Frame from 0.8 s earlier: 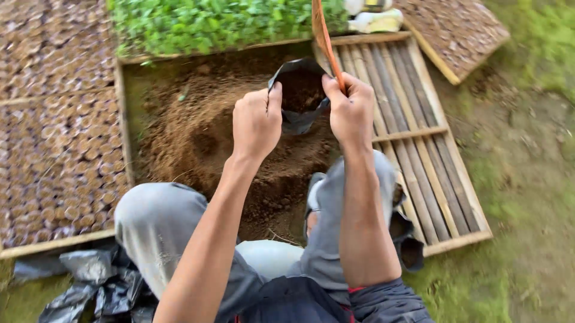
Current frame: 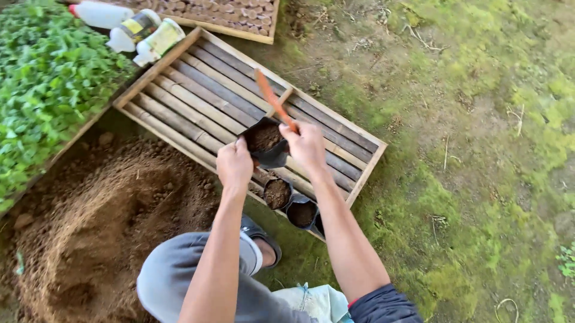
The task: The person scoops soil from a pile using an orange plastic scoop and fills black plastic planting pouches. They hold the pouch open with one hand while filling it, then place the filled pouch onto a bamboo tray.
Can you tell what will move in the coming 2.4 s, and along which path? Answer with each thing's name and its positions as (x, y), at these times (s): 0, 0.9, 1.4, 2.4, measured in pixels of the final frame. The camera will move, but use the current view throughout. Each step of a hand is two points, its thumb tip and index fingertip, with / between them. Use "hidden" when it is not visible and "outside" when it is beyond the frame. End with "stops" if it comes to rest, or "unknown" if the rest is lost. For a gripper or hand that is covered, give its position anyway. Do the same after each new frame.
black plastic planting pouch: (266, 143) (253, 163) (256, 175) (255, 182)
orange plastic scoop: (273, 100) (252, 138) (256, 153) (253, 165)
left hand: (242, 141)/(254, 153) (239, 168)/(244, 180) (242, 180)/(241, 189) (243, 185)/(235, 194)
right hand: (281, 129)/(281, 141) (263, 154)/(266, 160) (270, 167)/(272, 171) (270, 178)/(273, 180)

